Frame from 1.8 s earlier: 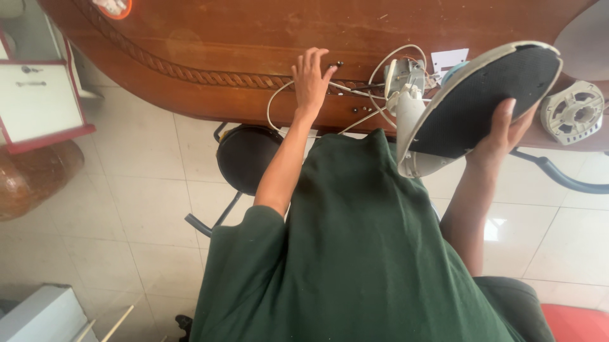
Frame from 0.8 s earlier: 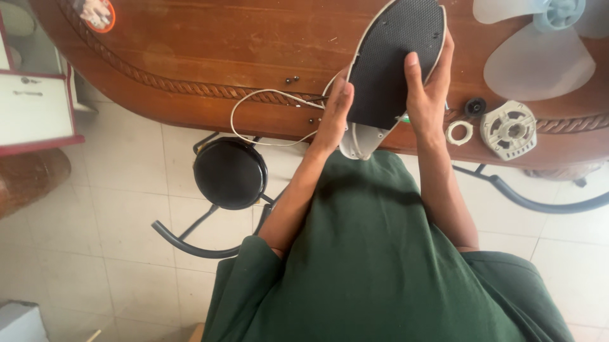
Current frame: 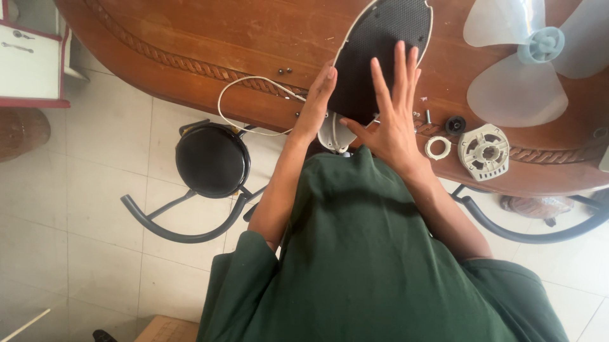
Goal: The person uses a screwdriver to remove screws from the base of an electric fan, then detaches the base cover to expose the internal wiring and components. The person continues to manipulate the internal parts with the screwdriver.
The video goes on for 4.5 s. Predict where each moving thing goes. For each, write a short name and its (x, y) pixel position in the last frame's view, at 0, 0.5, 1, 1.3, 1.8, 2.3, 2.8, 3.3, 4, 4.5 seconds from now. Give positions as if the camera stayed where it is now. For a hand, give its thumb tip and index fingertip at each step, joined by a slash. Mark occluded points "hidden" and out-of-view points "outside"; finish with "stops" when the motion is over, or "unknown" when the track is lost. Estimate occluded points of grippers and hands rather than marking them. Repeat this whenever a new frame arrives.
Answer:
white fan base with wiring: (371, 76) (370, 71) (362, 69) (364, 64) (361, 65) (349, 62) (352, 66) (351, 69) (369, 72) (379, 88)
black oval base cover: (381, 59) (381, 53) (371, 52) (406, 50) (466, 68) (460, 75) (446, 65) (442, 61) (450, 43) (450, 43)
left hand: (331, 71)/(343, 54) (330, 70)/(335, 59) (324, 65)/(346, 58) (331, 66)/(342, 52) (325, 70)/(329, 55) (316, 68)/(319, 52) (318, 70)/(322, 52) (318, 73)/(323, 57) (333, 72)/(338, 61) (351, 73)/(353, 65)
right hand: (343, 123)/(375, 59) (348, 121)/(362, 63) (350, 125)/(360, 78) (415, 121)/(422, 78) (480, 119)/(472, 98) (442, 101)/(470, 95) (435, 82)/(464, 70) (445, 72)/(464, 64) (418, 53)/(422, 23) (425, 72)/(418, 57)

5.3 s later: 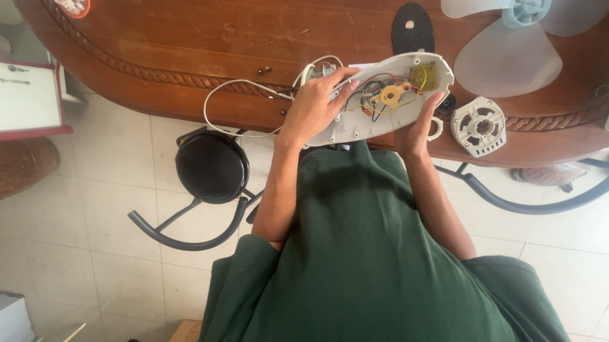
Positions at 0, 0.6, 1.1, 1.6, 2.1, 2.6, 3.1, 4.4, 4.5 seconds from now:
left hand: (356, 83)/(357, 71) (356, 83)/(357, 69) (377, 106)/(357, 71) (381, 107)/(364, 68) (386, 112)/(370, 66) (378, 90)/(374, 67) (374, 85)/(374, 70) (363, 91)/(367, 78) (362, 91)/(367, 78)
right hand: (442, 97)/(415, 70) (435, 95)/(408, 72) (432, 91)/(402, 76) (435, 91)/(406, 73) (438, 95)/(410, 76) (421, 96)/(443, 71) (422, 87)/(441, 68) (369, 122)/(380, 103) (371, 119)/(382, 102)

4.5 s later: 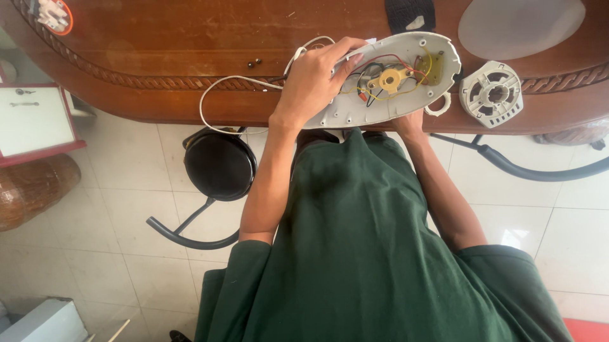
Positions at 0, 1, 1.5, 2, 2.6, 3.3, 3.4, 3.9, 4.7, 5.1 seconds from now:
white fan base with wiring: (379, 82) (378, 75) (371, 77) (369, 86) (369, 90) (370, 87) (371, 88) (369, 87) stops
green-handled screwdriver: hidden (525, 114) (494, 137) (415, 146) (406, 155) (362, 139) (361, 140) (364, 133) (374, 125) (379, 120)
left hand: (360, 59)/(364, 44) (358, 66)/(369, 69) (352, 65)/(365, 66) (350, 68)/(359, 71) (357, 98)/(367, 73) (359, 97)/(364, 81) (360, 96)/(365, 81) (358, 95)/(363, 82) (357, 91)/(362, 77) (359, 90)/(363, 78)
right hand: (378, 91)/(388, 69) (560, 130)/(593, 108) (575, 191)/(564, 137) (459, 198)/(438, 156) (445, 211)/(428, 169) (333, 175)/(372, 144) (335, 169)/(383, 145) (354, 168)/(383, 148) (391, 182)/(391, 154) (402, 156)/(382, 150)

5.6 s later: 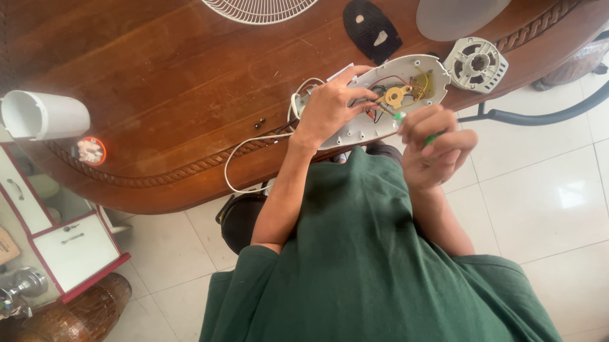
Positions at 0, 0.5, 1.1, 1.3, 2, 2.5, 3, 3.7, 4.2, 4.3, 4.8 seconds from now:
green-handled screwdriver: (414, 127) (413, 128) (418, 118) (418, 115) (423, 116) (422, 113) (427, 115) (435, 112) (431, 114) (431, 112) (424, 117)
left hand: (376, 110)/(375, 98) (377, 109)/(377, 97) (375, 106)/(372, 93) (374, 104)/(371, 92) (374, 104)/(370, 93) (373, 104)/(370, 91) (373, 102)/(368, 89) stops
right hand: (456, 154)/(434, 144) (437, 159)/(424, 146) (427, 152)/(444, 111) (436, 150)/(444, 108) (430, 151)/(453, 126) (451, 136)/(461, 115) (440, 142)/(472, 121) (479, 138)/(477, 119) (447, 143)/(466, 126) (452, 140)/(470, 119) (446, 149)/(458, 128)

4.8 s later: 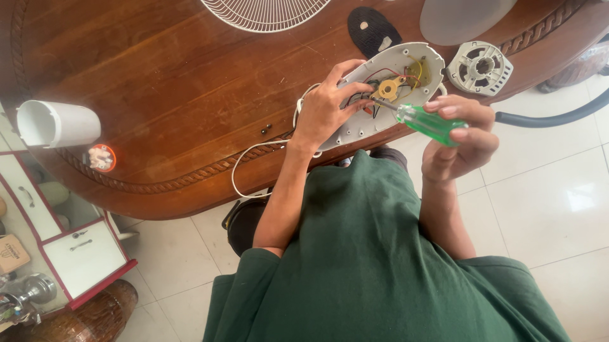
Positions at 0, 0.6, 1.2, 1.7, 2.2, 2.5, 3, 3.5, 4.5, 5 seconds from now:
green-handled screwdriver: (422, 120) (411, 124) (409, 129) (408, 128) (409, 119) (409, 121) (404, 124) (425, 121) (436, 124) hidden
right hand: (443, 151)/(455, 130) (428, 147)/(439, 135) (407, 160)/(433, 146) (422, 159)/(428, 141) (427, 144)/(435, 129) (427, 155)/(436, 132) (408, 147)/(433, 129) (433, 142)/(465, 125) (472, 104)/(481, 102) (403, 85)/(419, 86)

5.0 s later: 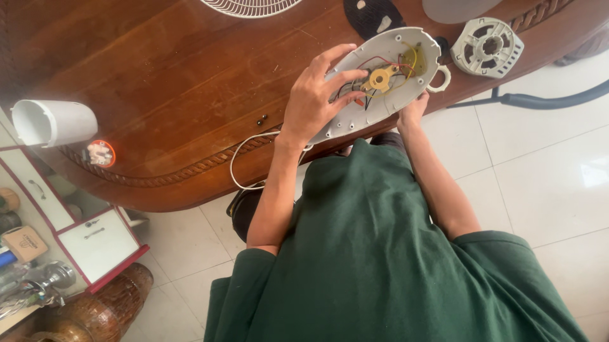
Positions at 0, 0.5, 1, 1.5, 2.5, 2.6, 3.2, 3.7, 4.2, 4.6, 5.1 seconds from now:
white fan base with wiring: (372, 85) (372, 82) (374, 80) (378, 86) (375, 92) (377, 91) (377, 96) stops
left hand: (364, 96)/(362, 72) (365, 95)/(364, 80) (366, 95)/(367, 81) (371, 99)/(372, 86) (375, 102)/(373, 91) (376, 102)/(374, 91) (376, 107)/(372, 98) (378, 104)/(369, 95) (376, 106)/(370, 97) (379, 106)/(370, 96) (377, 105)/(375, 94)
right hand: (403, 62)/(421, 62) (394, 67)/(413, 55) (399, 65)/(421, 54) (440, 59)/(422, 33) (437, 62)/(416, 53) (437, 64)/(415, 54) (436, 78)/(412, 66) (432, 78)/(415, 67) stops

